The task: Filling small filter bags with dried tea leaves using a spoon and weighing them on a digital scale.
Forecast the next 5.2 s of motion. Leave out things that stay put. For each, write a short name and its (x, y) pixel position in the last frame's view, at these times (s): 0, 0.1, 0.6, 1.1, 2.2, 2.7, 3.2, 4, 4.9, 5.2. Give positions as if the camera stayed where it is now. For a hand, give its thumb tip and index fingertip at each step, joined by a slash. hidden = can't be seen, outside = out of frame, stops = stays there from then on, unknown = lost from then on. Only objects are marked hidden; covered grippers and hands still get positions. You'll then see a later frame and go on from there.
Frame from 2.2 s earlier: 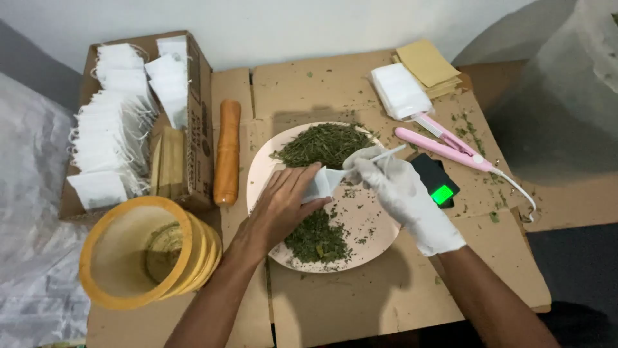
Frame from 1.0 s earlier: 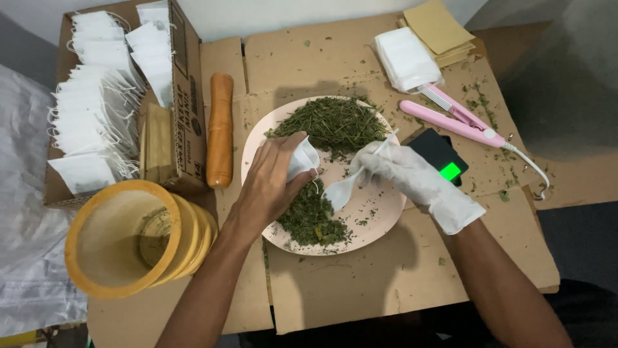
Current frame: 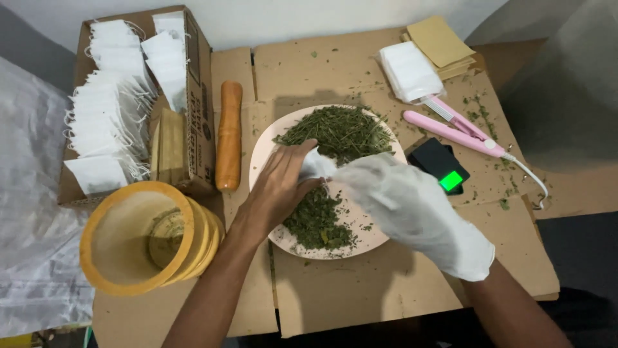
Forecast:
white plastic spoon: (355, 172) (379, 159) (367, 206) stops
white drawstring filter bag: (315, 165) (314, 161) (314, 162) (329, 159) (341, 161) (336, 159) (337, 168) (335, 164) stops
left hand: (324, 180)/(317, 141) (325, 176)/(315, 140) (324, 175)/(314, 140) (323, 166)/(326, 155) (323, 170)/(329, 168) (322, 169)/(325, 169) (324, 174)/(330, 172) (327, 178)/(330, 175) (329, 184)/(318, 187) (324, 182)/(323, 175)
right hand: (377, 167)/(377, 167) (375, 178)/(376, 178) (429, 213)/(385, 187) (342, 153)/(348, 138) (318, 182)/(327, 156) (334, 182)/(339, 166) (333, 182)/(343, 160) (336, 169)/(339, 160) (337, 170)/(340, 155) (342, 168)/(347, 157)

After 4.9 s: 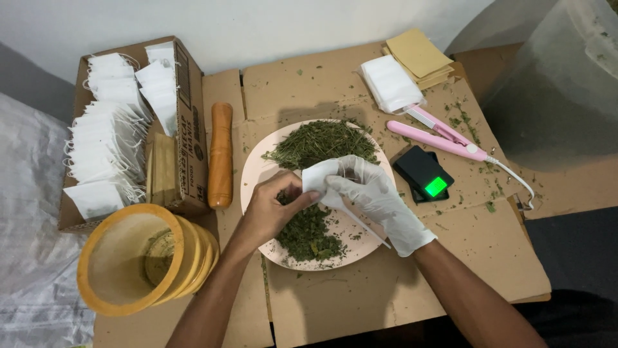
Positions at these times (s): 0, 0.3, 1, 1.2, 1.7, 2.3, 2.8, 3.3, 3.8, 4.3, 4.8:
white drawstring filter bag: (321, 179) (318, 177) (316, 182) (303, 181) (314, 166) (328, 160) (337, 156) (331, 163) (320, 170) (325, 180) (329, 185)
left hand: (314, 197)/(304, 200) (310, 195)/(309, 187) (309, 190)/(308, 189) (296, 180)/(298, 184) (304, 184)/(304, 173) (304, 183)/(305, 183) (298, 175)/(304, 182) (308, 185)/(308, 183) (312, 195)/(312, 191) (315, 197)/(313, 199) (315, 201)/(314, 206)
right hand: (323, 182)/(326, 167) (329, 179)/(332, 169) (317, 193)/(320, 180) (317, 191)/(318, 173) (323, 188)/(324, 177) (327, 187)/(332, 174) (332, 178)/(330, 175) (323, 186)/(324, 178) (308, 196)/(317, 175) (338, 161)/(341, 156) (335, 168)/(336, 159)

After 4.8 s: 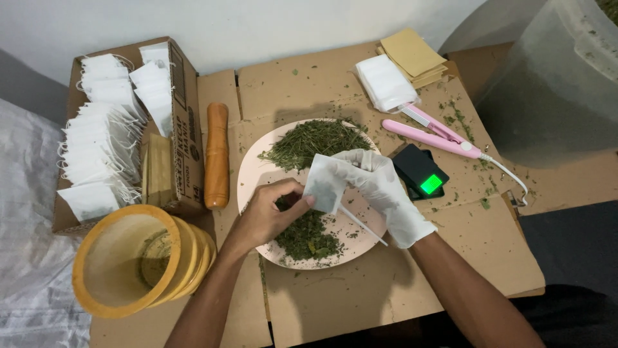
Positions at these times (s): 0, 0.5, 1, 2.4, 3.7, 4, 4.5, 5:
white drawstring filter bag: (325, 184) (327, 182) (419, 158) (427, 158) (137, 92) (155, 104) (147, 106) (183, 118)
left hand: (311, 200)/(311, 205) (313, 198)/(313, 202) (311, 195)/(313, 192) (304, 186)/(304, 174) (127, 88)/(114, 82) (149, 104)/(142, 102) (140, 99)/(136, 102) (172, 119)/(158, 111)
right hand: (331, 168)/(332, 158) (336, 161)/(336, 157) (433, 135)/(441, 135) (444, 150)/(461, 146) (147, 82)/(152, 64) (154, 93)/(164, 86) (157, 94)/(170, 95) (201, 95)/(205, 89)

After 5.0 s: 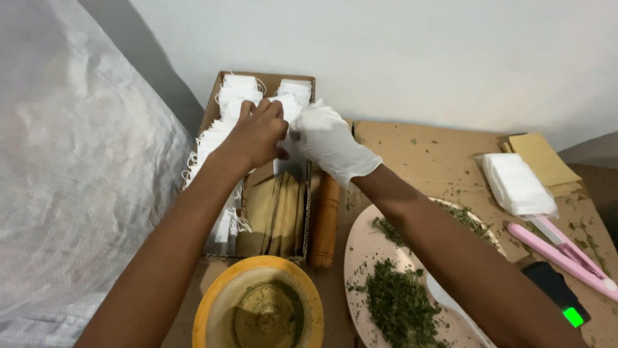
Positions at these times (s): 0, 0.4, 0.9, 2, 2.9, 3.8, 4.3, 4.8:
white drawstring filter bag: (289, 153) (294, 158) (304, 168) stops
white drawstring filter bag: hidden hidden hidden hidden hidden (532, 288) (437, 279) (447, 297)
left hand: (287, 154)/(277, 142) (311, 153)/(312, 135) (462, 267)/(486, 232) (517, 209)/(516, 203) (523, 213)/(522, 203) (575, 297)/(537, 269) (473, 313)/(459, 280) (465, 290)/(465, 272)
right hand: (301, 132)/(307, 127) (321, 146)/(325, 134) (497, 254)/(491, 241) (550, 217)/(544, 210) (565, 207)/(567, 211) (536, 252)/(540, 240) (450, 287)/(448, 284) (475, 291)/(466, 281)

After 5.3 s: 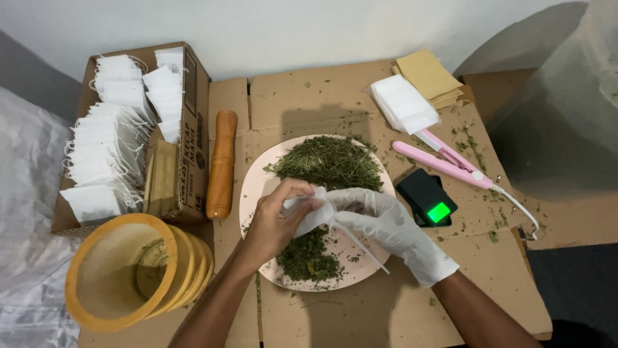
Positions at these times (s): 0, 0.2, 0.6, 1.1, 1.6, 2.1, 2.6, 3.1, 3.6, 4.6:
white drawstring filter bag: (311, 212) (311, 208) (312, 203) (320, 206) (322, 203) (336, 213) (338, 219) (336, 218) (337, 225) (314, 204)
left hand: (321, 203)/(318, 192) (323, 203)/(320, 196) (321, 200)/(323, 195) (321, 199)/(327, 199) (323, 200)/(329, 198) (330, 210)/(337, 209) (334, 215)/(339, 216) (331, 212)/(337, 211) (358, 250)/(355, 200) (323, 212)/(326, 180)
right hand: (321, 217)/(315, 197) (320, 218)/(316, 199) (326, 226)/(328, 205) (330, 227)/(317, 214) (335, 224)/(327, 210) (336, 224)/(329, 213) (332, 222)/(328, 214) (333, 222)/(331, 216) (334, 220)/(333, 216) (328, 212)/(329, 182)

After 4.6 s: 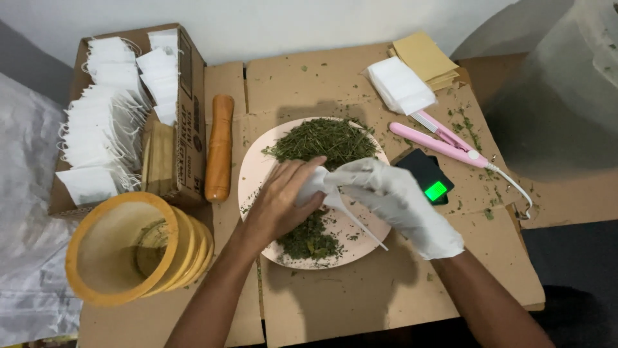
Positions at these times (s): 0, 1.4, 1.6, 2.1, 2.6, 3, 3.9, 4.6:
white plastic spoon: (353, 218) (366, 162) (361, 155) (343, 174) (345, 176) (360, 167) (331, 153) (346, 162)
white drawstring filter bag: (313, 186) (282, 182) (282, 180) (285, 178) (287, 179) (287, 183) (298, 186) (281, 180)
left hand: (322, 195)/(325, 163) (295, 187)/(284, 159) (294, 187)/(284, 158) (300, 189)/(287, 156) (303, 189)/(290, 154) (304, 194)/(292, 160) (307, 203)/(300, 164) (298, 189)/(287, 154)
right hand: (327, 193)/(328, 164) (350, 161)/(354, 162) (349, 150)/(352, 150) (332, 175)/(333, 174) (342, 171)/(339, 175) (362, 159)/(359, 159) (322, 157)/(319, 156) (348, 159)/(345, 162)

